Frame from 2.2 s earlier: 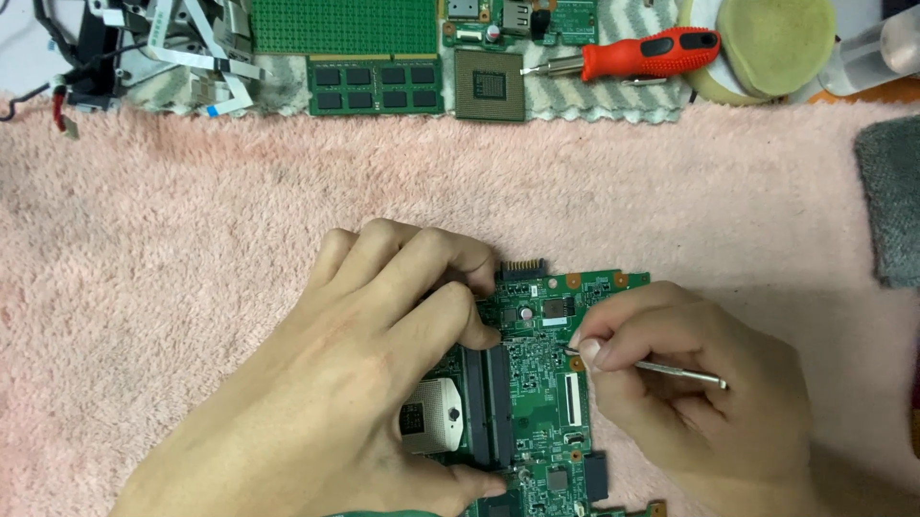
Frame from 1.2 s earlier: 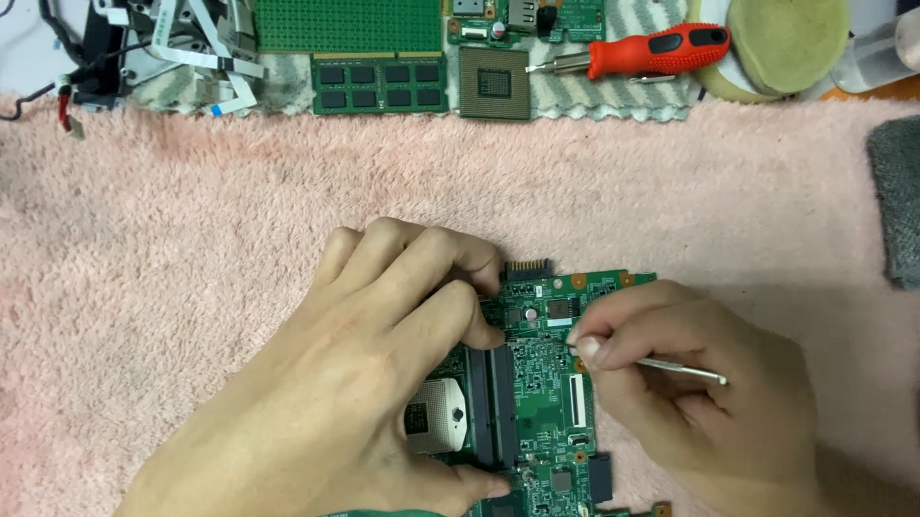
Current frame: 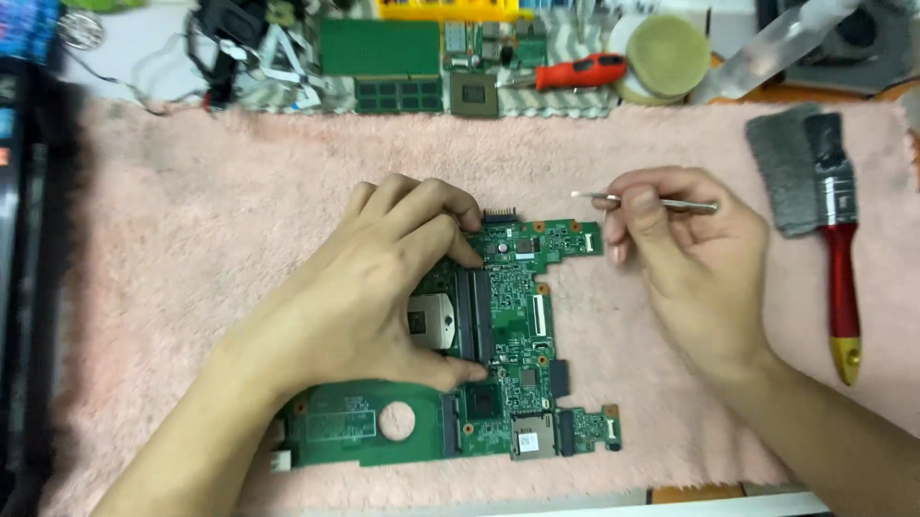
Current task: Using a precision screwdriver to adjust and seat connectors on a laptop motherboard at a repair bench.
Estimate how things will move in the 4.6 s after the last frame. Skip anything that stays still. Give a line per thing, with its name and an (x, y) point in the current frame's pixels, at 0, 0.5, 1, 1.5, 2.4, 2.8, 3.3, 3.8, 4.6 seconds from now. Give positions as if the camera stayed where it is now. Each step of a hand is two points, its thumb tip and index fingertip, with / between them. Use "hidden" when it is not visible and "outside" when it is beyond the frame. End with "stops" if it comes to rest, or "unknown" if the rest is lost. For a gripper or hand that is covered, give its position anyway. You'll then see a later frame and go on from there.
green laptop motherboard: (443, 336) (422, 330) (413, 329) (419, 322) (415, 319) (418, 317) (424, 314) (433, 313) (434, 303)
thin silver precision screwdriver: (654, 201) (706, 181) (694, 193) (662, 168) (670, 199) (664, 205) (661, 200) (656, 201) (618, 245)
left hand: (478, 386)/(469, 268) (460, 374)/(467, 256) (441, 384)/(459, 266) (456, 386)/(458, 257) (380, 219)/(370, 208) (388, 223)/(389, 212) (399, 229)/(398, 214) (466, 291)/(454, 242) (465, 280)/(451, 255)
right hand: (627, 200)/(615, 194) (751, 143)/(679, 178) (736, 144)/(674, 196) (630, 187)/(628, 160) (636, 211)/(646, 201) (631, 220)/(637, 202) (630, 223)/(654, 200) (615, 218)/(643, 202) (575, 256)/(595, 250)

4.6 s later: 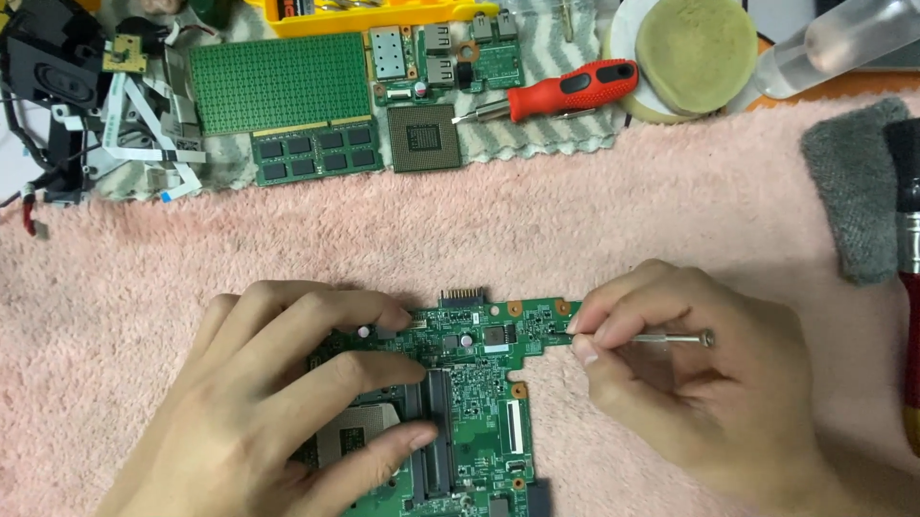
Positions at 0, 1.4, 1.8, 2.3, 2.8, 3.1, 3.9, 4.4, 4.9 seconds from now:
green laptop motherboard: (391, 477) (388, 477) (389, 476) (388, 479) (388, 478) (379, 463) (357, 489) (374, 462) (402, 468)
thin silver precision screwdriver: (637, 337) (639, 346) (669, 343) (642, 339) (628, 332) (642, 325) (676, 310) outside outside
left hand: (432, 430)/(410, 385) (430, 431)/(410, 377) (430, 430)/(410, 379) (429, 434)/(410, 378) (432, 433)/(414, 383) (431, 493)/(418, 382) outside/(380, 399) (431, 506)/(404, 372) (449, 514)/(431, 382)
right hand: (579, 348)/(605, 347) (581, 351)/(603, 355) (618, 343)/(634, 352) (599, 350)/(608, 350) (577, 328)/(587, 334) (593, 320)/(601, 331) (617, 302)/(653, 310) outside outside

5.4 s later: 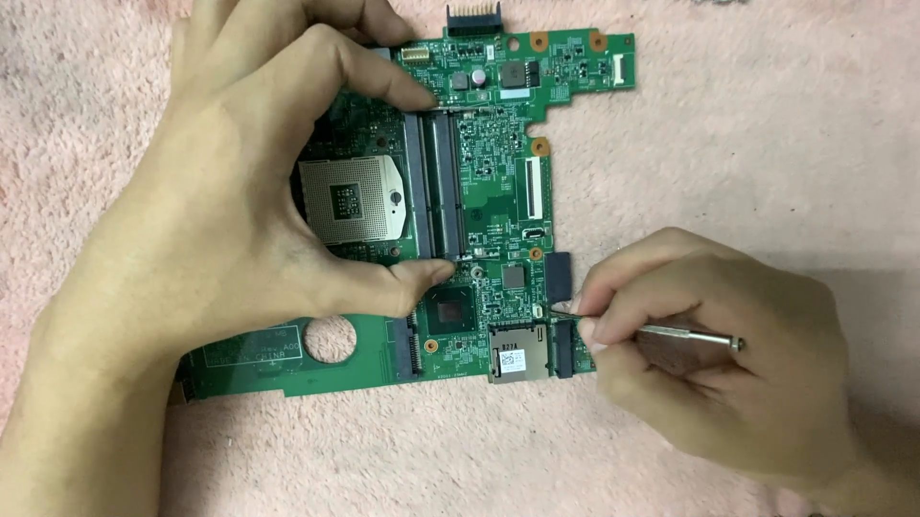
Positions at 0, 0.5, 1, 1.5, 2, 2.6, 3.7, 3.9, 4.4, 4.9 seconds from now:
green laptop motherboard: (388, 225) (390, 224) (390, 226) (384, 229) (377, 235) (379, 231) (271, 153) (264, 138) (380, 287) (416, 260)
thin silver precision screwdriver: (647, 329) (650, 329) (652, 332) (659, 383) (614, 371) (599, 361) (554, 207) (735, 164) (742, 212) (682, 196)
left hand: (443, 283)/(412, 110) (444, 286)/(414, 109) (438, 285)/(413, 108) (434, 283)/(406, 109) (429, 292)/(373, 142) (438, 292)/(378, 132) (350, 204)/(214, 28) (367, 195)/outside (425, 247)/(264, 216) (616, 314)/(573, 213)
right hand: (593, 327)/(601, 339) (596, 331)/(607, 341) (602, 335)/(606, 345) (603, 371)/(666, 437) (585, 367)/(609, 393) (578, 365)/(621, 418) (527, 229)/(583, 252) (658, 177)/(776, 203) (672, 222)/(717, 229) (656, 205)/(675, 238)

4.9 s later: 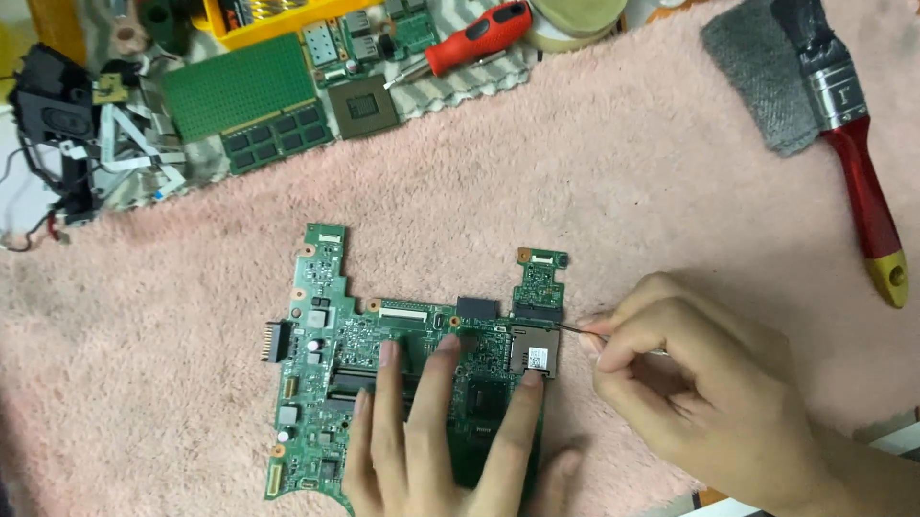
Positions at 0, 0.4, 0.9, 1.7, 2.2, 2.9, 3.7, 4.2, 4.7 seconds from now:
green laptop motherboard: (420, 422) (418, 420) (417, 419) (417, 418) (408, 436) (411, 433) (413, 440) (409, 437) (416, 420)
thin silver precision screwdriver: (615, 340) (613, 341) (607, 339) (574, 330) hidden hidden hidden (609, 333) (611, 336)
left hand: (574, 450)/(534, 365) (562, 435)/(534, 367) (565, 439)/(535, 368) (541, 441)/(530, 361) (533, 456)/(524, 368) (530, 455)/(520, 374) (532, 451)/(521, 376) (535, 451)/(525, 370) (546, 431)/(533, 359)
right hand: (600, 346)/(615, 376) (595, 347)/(617, 368) (586, 343)/(621, 371) (584, 349)/(584, 347) (591, 348)/(572, 330) (626, 316)/(611, 351) (587, 344)/(581, 360) (588, 348)/(572, 316) (596, 329)/(583, 320)

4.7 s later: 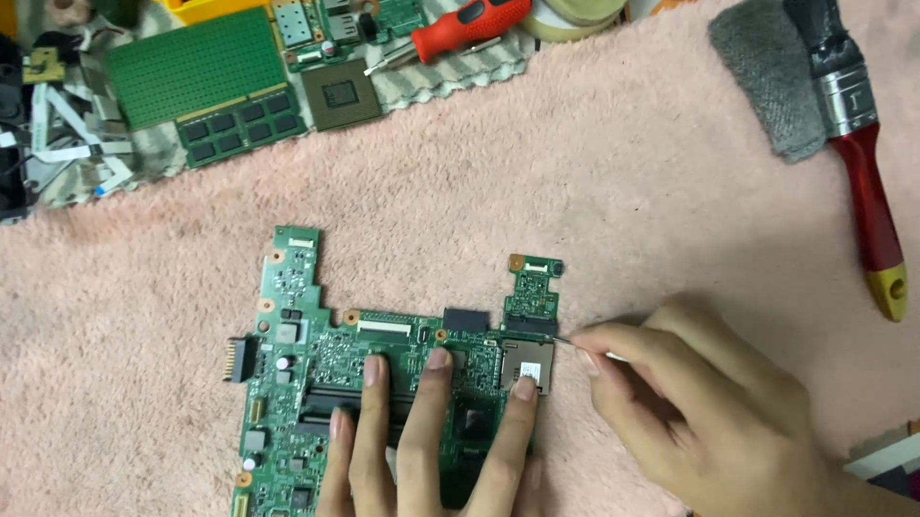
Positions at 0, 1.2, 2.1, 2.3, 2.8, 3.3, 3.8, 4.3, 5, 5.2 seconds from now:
thin silver precision screwdriver: (611, 355) (584, 345) (585, 340) (587, 345) (582, 343) (567, 342) (575, 346) (588, 349) (593, 358) (568, 348)
left hand: (540, 458)/(527, 378) (541, 447)/(524, 385) (542, 440)/(528, 389) (541, 443)/(526, 389) (539, 439)/(524, 387) (534, 438)/(526, 386) (529, 426)/(524, 382) (530, 421)/(526, 381) (529, 418)/(524, 382) (524, 411)/(524, 380)
right hand: (595, 347)/(581, 336) (585, 349)/(577, 335) (582, 345)/(575, 336) (586, 352)/(577, 338) (581, 343)/(576, 331) (561, 345)/(560, 337) (566, 342)/(561, 330) (581, 331)/(575, 336) (579, 338)/(572, 330) (548, 338)/(560, 333)

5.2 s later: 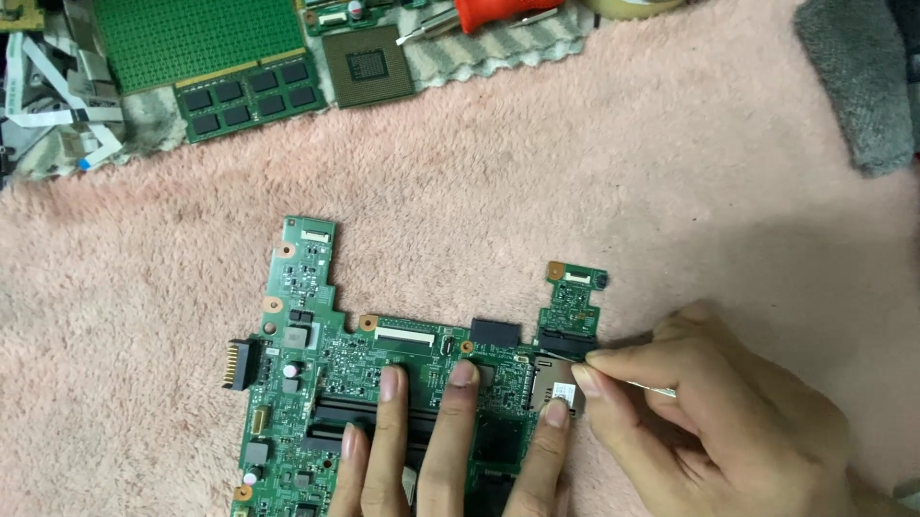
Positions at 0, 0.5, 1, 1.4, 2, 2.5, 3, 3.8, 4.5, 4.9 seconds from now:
green laptop motherboard: (417, 461) (414, 462) (413, 462) (415, 462) (416, 477) (413, 500) outside (334, 397) (291, 422) (311, 413)
thin silver precision screwdriver: (611, 375) (602, 371) (618, 373) (609, 370) (681, 335) (757, 364) (856, 419) (901, 350) (601, 389) (589, 405)
left hand: (555, 437)/(558, 405) (552, 440)/(558, 406) (552, 444)/(556, 402) (552, 433)/(557, 400) (594, 496)/(561, 401) (618, 441)/(519, 350) outside/(576, 370) outside/(534, 380) outside/(460, 376) (489, 485)/(464, 359)
right hand: (588, 361)/(602, 357) (580, 361)/(589, 362) (602, 342)/(610, 358) (580, 359)/(591, 359) (650, 334)/(657, 331) (716, 375)/(726, 374) (829, 442)/(799, 403) outside/(887, 342) (575, 407)/(551, 405) (559, 402)/(564, 405)

